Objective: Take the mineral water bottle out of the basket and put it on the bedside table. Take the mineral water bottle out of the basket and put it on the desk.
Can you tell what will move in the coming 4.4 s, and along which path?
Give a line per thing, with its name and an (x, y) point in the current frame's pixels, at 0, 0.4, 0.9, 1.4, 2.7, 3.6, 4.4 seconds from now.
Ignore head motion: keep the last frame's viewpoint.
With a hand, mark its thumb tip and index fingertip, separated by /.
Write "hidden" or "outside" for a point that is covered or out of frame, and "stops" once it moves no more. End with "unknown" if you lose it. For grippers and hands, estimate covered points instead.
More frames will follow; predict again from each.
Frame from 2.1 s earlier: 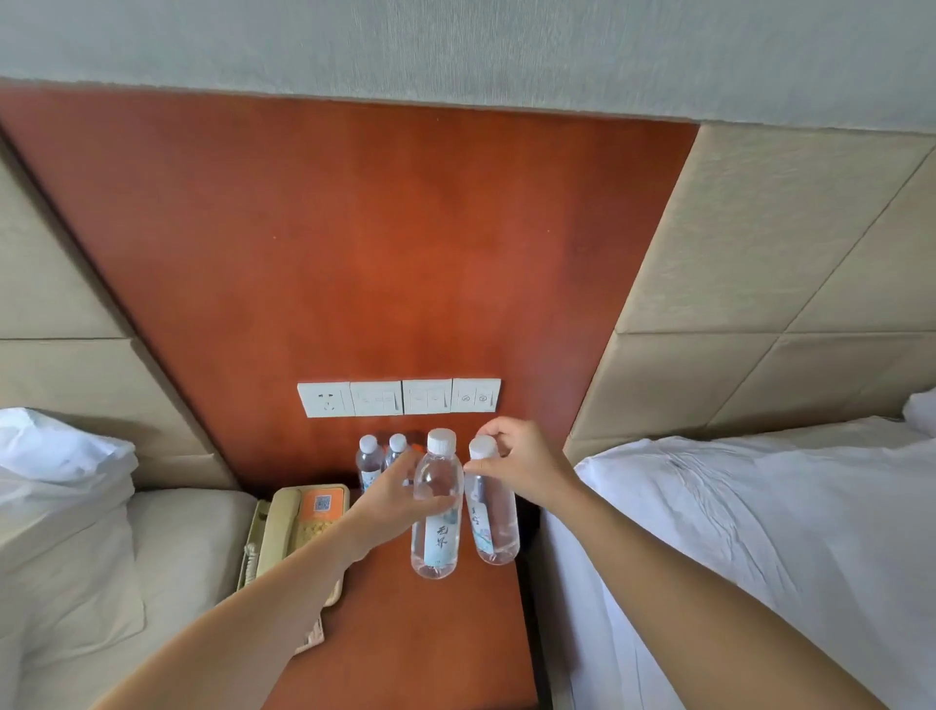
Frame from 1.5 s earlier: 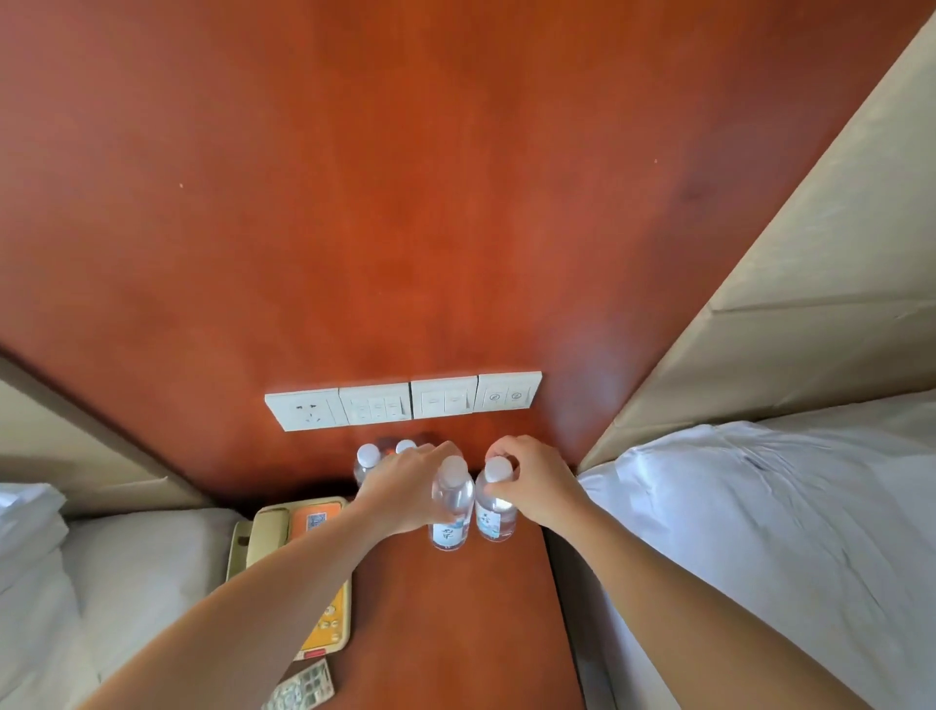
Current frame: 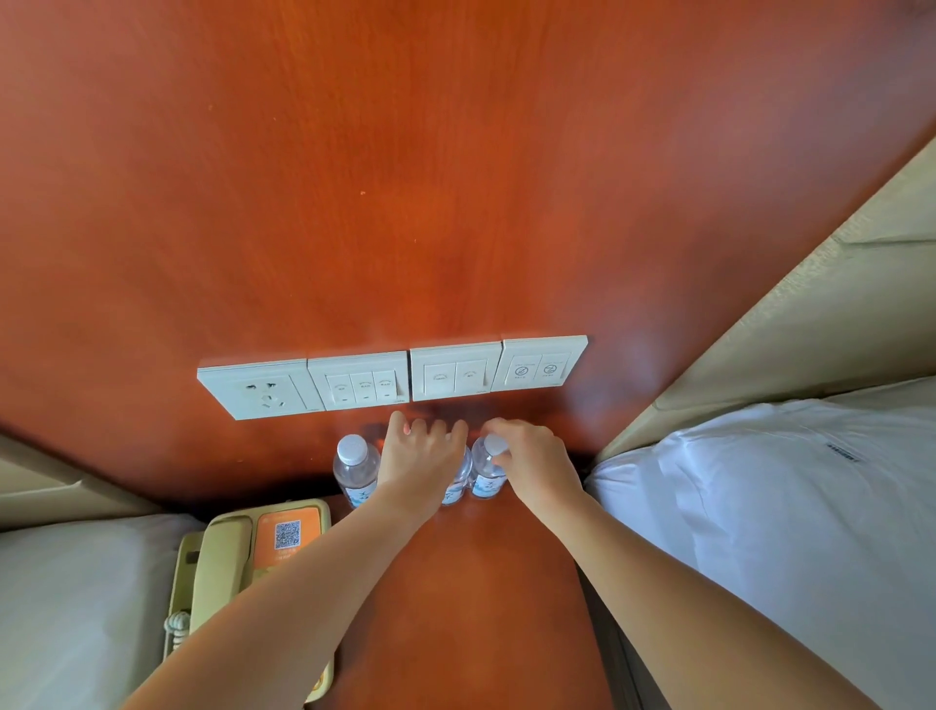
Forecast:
clear water bottle with white cap: (456, 476) (456, 464) (462, 464) (536, 564) hidden hidden hidden
clear water bottle with white cap: (488, 467) (486, 455) (496, 455) (588, 552) hidden hidden hidden
left hand: (405, 490)/(429, 469) (413, 465)/(433, 452) (450, 449)/(462, 399) (706, 485)/(694, 391) unknown
right hand: (496, 447)/(484, 425) (499, 439)/(486, 422) (507, 437)/(501, 402) (778, 507)/(759, 462) unknown

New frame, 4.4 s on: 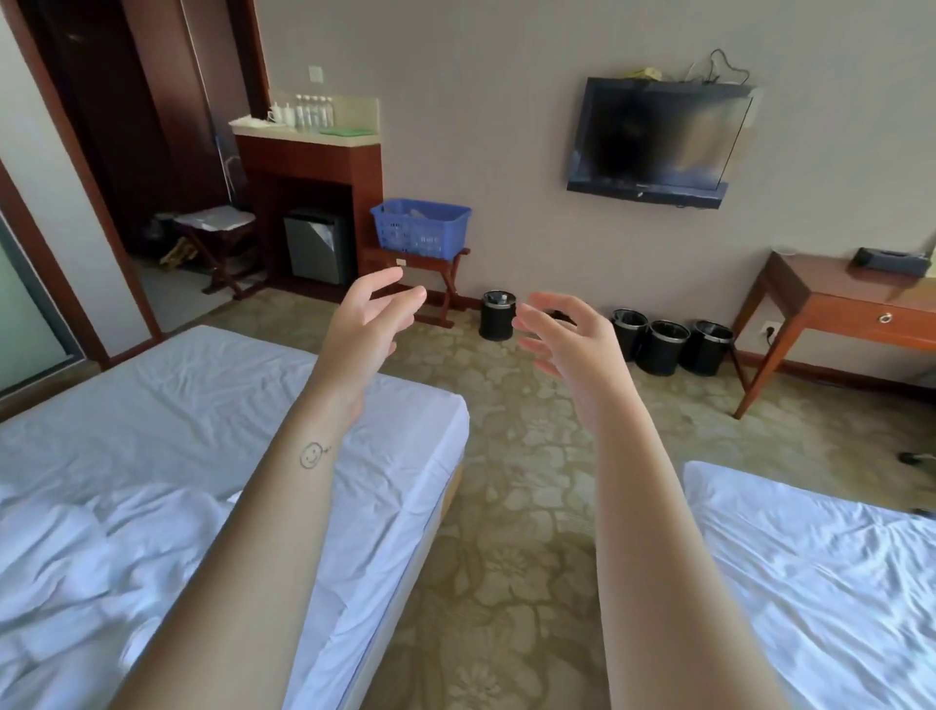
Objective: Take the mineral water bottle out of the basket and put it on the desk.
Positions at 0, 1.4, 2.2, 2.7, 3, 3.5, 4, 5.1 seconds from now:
left hand: (421, 287)/(410, 265) (528, 179)/(515, 168) (517, 171)/(503, 163) (487, 159)/(476, 154) (484, 159)/(472, 154) (492, 152)/(477, 149) (470, 152)/(456, 148) (428, 137)/(414, 136)
right hand: (519, 305)/(525, 295) (585, 189)/(602, 183) (560, 175)/(568, 170) (519, 166)/(527, 160) (513, 166)/(518, 160) (514, 154)/(516, 149) (493, 150)/(493, 148) (446, 138)/(448, 137)

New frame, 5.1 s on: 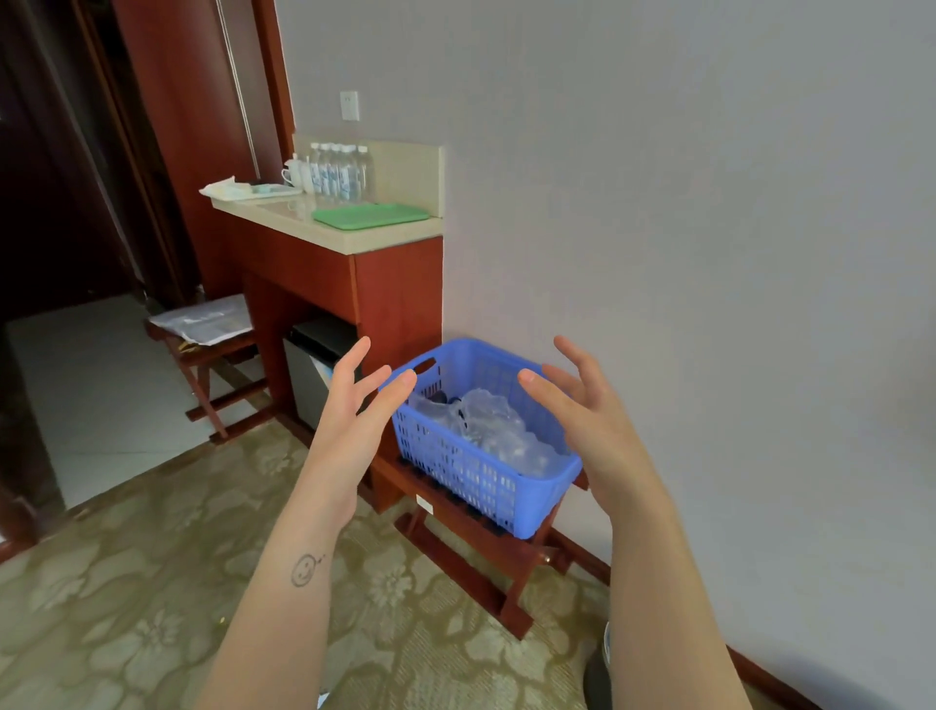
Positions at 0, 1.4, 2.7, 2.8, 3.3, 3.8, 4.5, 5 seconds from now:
clear water bottle with white cap: hidden hidden hidden hidden (509, 405) (509, 405) (520, 434) (517, 435)
crumpled clear plastic wrap: (497, 432) (497, 432) (497, 432) (497, 432) (505, 451) (517, 468) (536, 467) (530, 474)
left hand: (413, 369)/(375, 328) (401, 261)/(393, 255) (469, 361)/(463, 364) (472, 379)/(467, 383) (486, 445)/(484, 448) (489, 459)/(491, 454) (503, 439)/(520, 434) (509, 450)/(511, 438)
right hand: (526, 374)/(552, 329) (444, 267)/(466, 259) (496, 367)/(506, 370) (496, 374)/(503, 378) (504, 434)/(507, 441) (487, 455)/(500, 454) (495, 435)/(518, 446) (504, 424)/(523, 437)

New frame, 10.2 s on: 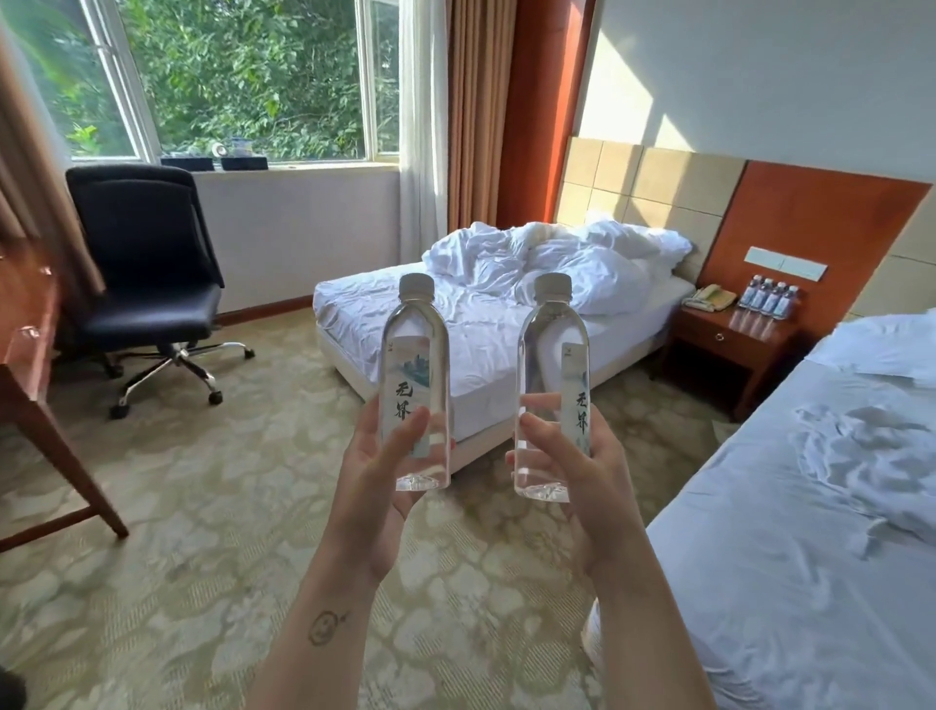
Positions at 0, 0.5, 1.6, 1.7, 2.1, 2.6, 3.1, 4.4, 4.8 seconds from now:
clear water bottle with white cap: (415, 385) (412, 279) (602, 252) (612, 250) (632, 237) (638, 204) (662, 203) (725, 189) (731, 192)
clear water bottle with white cap: (553, 391) (514, 296) (689, 268) (698, 266) (703, 251) (692, 217) (714, 216) (763, 200) (765, 202)
left hand: (429, 415)/(419, 381) (416, 297)/(421, 287) (603, 264)/(603, 258) (614, 261)/(613, 257) (633, 245)/(634, 242) (638, 213)/(641, 207) (660, 208)/(665, 208) (725, 193)/(727, 192) (731, 195)/(733, 194)
right hand: (522, 419)/(527, 401) (482, 307)/(504, 307) (664, 272)/(680, 279) (673, 272)/(689, 278) (681, 254)/(696, 262) (672, 220)/(687, 227) (695, 218)/(709, 226) (747, 202)/(758, 208) (750, 205)/(759, 208)

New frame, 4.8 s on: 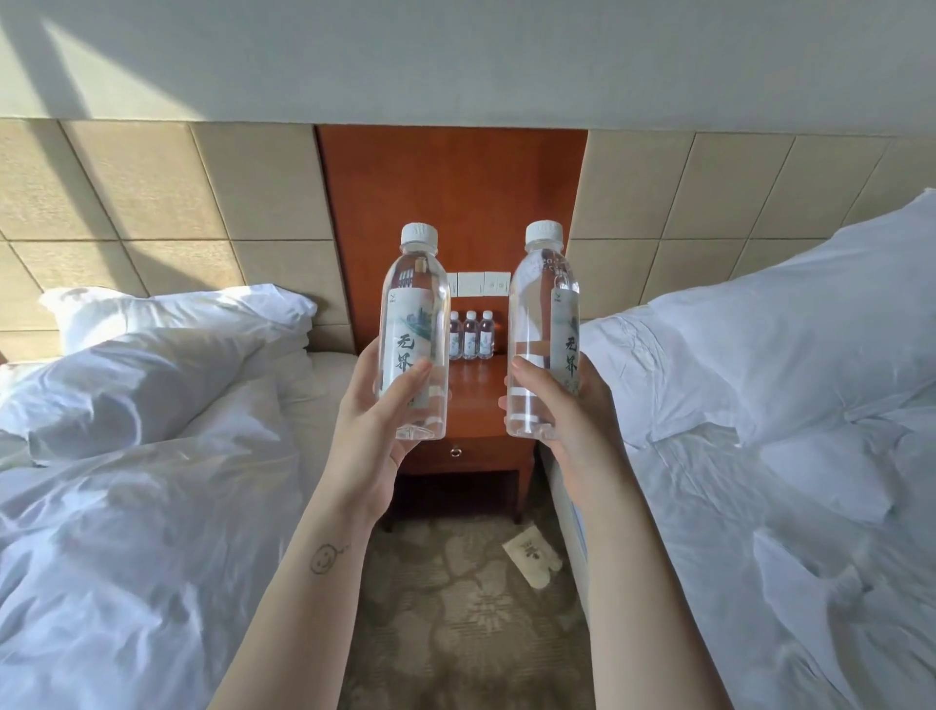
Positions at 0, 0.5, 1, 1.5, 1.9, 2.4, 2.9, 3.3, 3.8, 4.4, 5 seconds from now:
clear water bottle with white cap: (414, 334) (475, 253) (479, 237) (448, 236) (436, 247) (454, 289) (444, 335) (436, 350) stops
clear water bottle with white cap: (543, 332) (551, 254) (551, 240) (498, 235) (473, 250) (476, 291) (464, 331) (456, 341) stops
left hand: (432, 364)/(418, 328) (486, 271)/(474, 255) (488, 242)/(478, 242) (452, 237)/(446, 237) (445, 250)/(439, 250) (463, 295)/(455, 289) (451, 345)/(445, 326) (440, 360)/(435, 343) (442, 358)/(431, 346) (439, 351)/(430, 342) (440, 349)/(432, 334)
right hand: (510, 365)/(525, 348) (531, 271)/(539, 268) (538, 247)/(539, 253) (495, 242)/(492, 241) (468, 251)/(473, 252) (469, 298)/(477, 290) (456, 335)/(465, 329) (449, 349)/(456, 334) stops

